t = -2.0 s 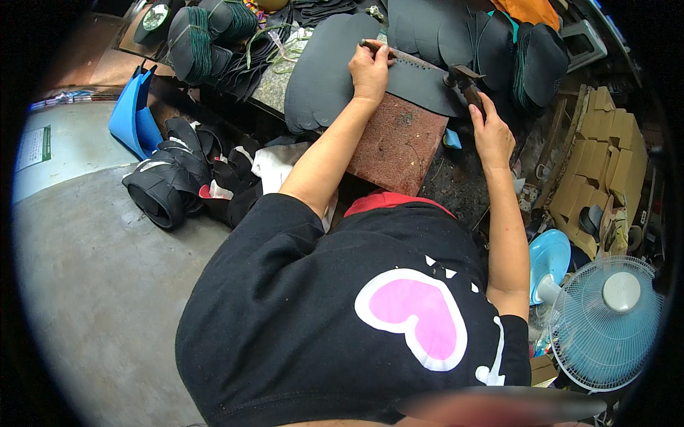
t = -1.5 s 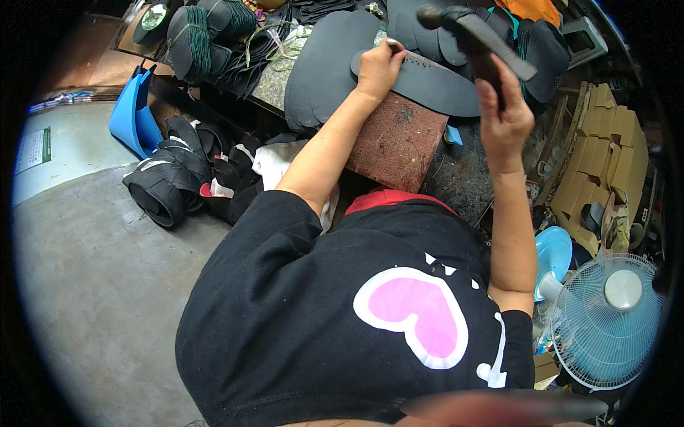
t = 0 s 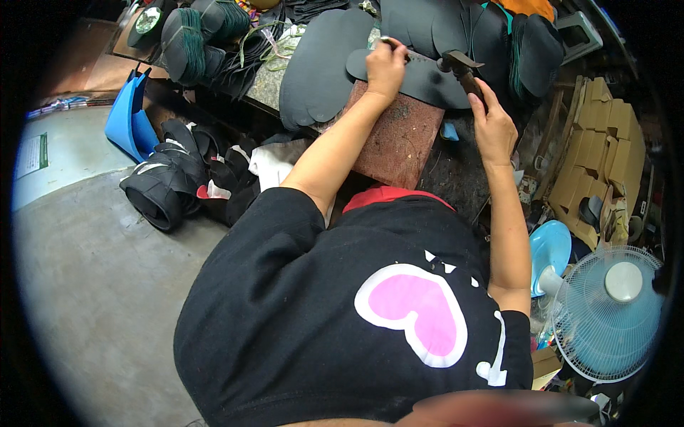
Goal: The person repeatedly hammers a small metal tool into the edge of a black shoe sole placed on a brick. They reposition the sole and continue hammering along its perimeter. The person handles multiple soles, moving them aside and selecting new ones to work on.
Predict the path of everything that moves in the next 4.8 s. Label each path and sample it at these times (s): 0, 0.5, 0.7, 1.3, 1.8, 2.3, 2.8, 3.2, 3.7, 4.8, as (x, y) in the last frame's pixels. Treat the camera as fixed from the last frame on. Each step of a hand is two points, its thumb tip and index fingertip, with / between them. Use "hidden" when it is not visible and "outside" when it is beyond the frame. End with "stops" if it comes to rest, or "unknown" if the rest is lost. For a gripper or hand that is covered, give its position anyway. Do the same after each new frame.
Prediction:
claw hammer with wooden handle: (467, 78) (472, 62) (466, 72) (473, 52) (466, 68) (448, 62) (485, 48) (470, 78) (483, 46) (472, 57)
small metal punch: (393, 47) (419, 50) (404, 46) (381, 47) (379, 45) (410, 49) (404, 47) (372, 39) (387, 48) (406, 48)
left hand: (405, 46)/(399, 46) (421, 56)/(413, 52) (411, 49)/(405, 45) (392, 47)/(387, 47) (390, 42)/(386, 43) (415, 55)/(406, 51) (413, 51)/(406, 49) (385, 36)/(382, 36) (400, 52)/(393, 49) (414, 56)/(405, 48)
right hand: (470, 92)/(478, 78) (476, 85)/(486, 64) (471, 87)/(477, 75) (478, 79)/(485, 62) (471, 83)/(477, 70) (452, 80)/(459, 63) (479, 77)/(488, 54) (476, 91)/(482, 80) (479, 76)/(488, 55) (469, 80)/(478, 59)

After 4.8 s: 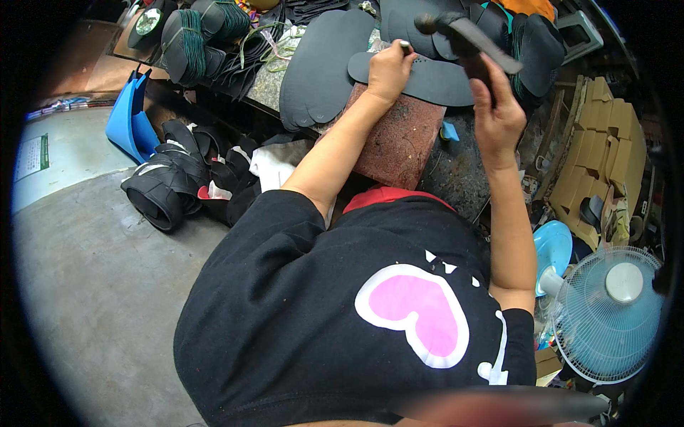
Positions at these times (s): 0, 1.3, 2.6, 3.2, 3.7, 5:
claw hammer with wooden handle: (472, 58) (437, 91) (410, 130) (403, 126) (405, 127) (452, 80)
small metal punch: (406, 48) (389, 50) (300, 42) (333, 46) (359, 37) (344, 40)
black shoe sole: (419, 79) (419, 79) (518, 15) (493, 51) stops
black shoe sole: (327, 60) (327, 60) (327, 60) (347, 58) (396, 49) (394, 71)
left hand: (414, 56)/(405, 49) (399, 51)/(394, 50) (305, 35)/(302, 36) (342, 48)/(337, 48) (362, 29)/(359, 29) (354, 37)/(350, 38)
right hand: (469, 81)/(478, 60) (443, 107)/(448, 88) (515, 68)/(519, 51) (418, 114)/(421, 99) (430, 83)/(426, 72) (454, 89)/(461, 80)

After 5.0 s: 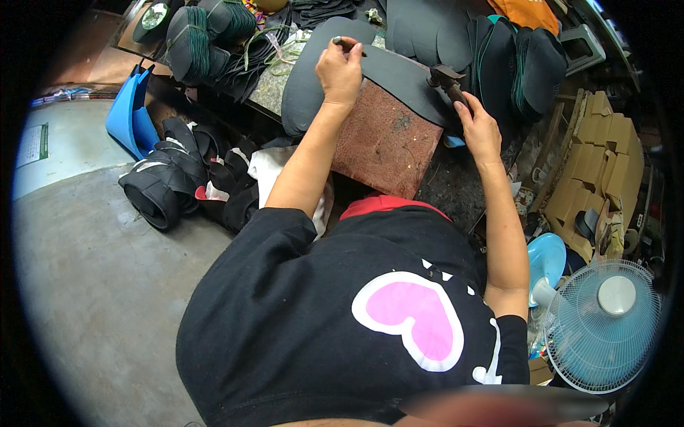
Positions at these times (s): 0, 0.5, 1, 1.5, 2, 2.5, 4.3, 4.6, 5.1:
claw hammer with wooden handle: (454, 92) (453, 85) (453, 72) (464, 66) (461, 90) (453, 76) (466, 88) stops
small metal punch: (349, 47) (378, 48) (391, 46) (389, 47) (389, 50) (410, 52) (371, 46) (385, 51) (397, 54)
black shoe sole: (398, 81) (408, 86) (419, 88) stops
left hand: (359, 45)/(355, 45) (387, 46)/(384, 45) (402, 51)/(396, 48) (399, 50)/(395, 46) (396, 47)/(394, 47) (413, 56)/(408, 51) (381, 44)/(377, 43) (396, 50)/(392, 49) (409, 55)/(405, 53)
right hand: (455, 101)/(462, 92) (459, 93)/(465, 86) (456, 83)/(461, 73) (470, 82)/(474, 69) (467, 101)/(472, 90) (457, 92)/(464, 74) (471, 100)/(477, 90) stops

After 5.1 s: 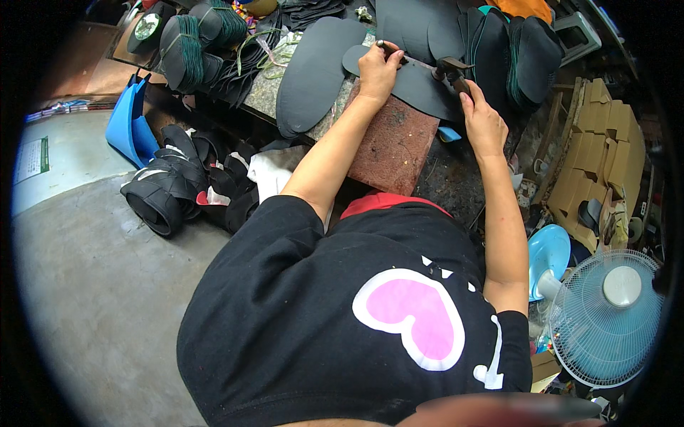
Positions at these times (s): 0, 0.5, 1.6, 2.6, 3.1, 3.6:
claw hammer with wooden handle: (458, 81) (460, 77) (462, 82) (472, 47) (466, 69) (467, 79)
small metal punch: (389, 50) (401, 53) (370, 49) (385, 46) stops
left hand: (401, 50)/(396, 49) (411, 54)/(407, 53) (380, 46)/(376, 46) (396, 50)/(390, 48) stops
right hand: (464, 94)/(469, 82) (470, 87)/(473, 77) (467, 92)/(473, 78) (471, 74)/(478, 51) (468, 84)/(476, 65) (470, 93)/(476, 78)

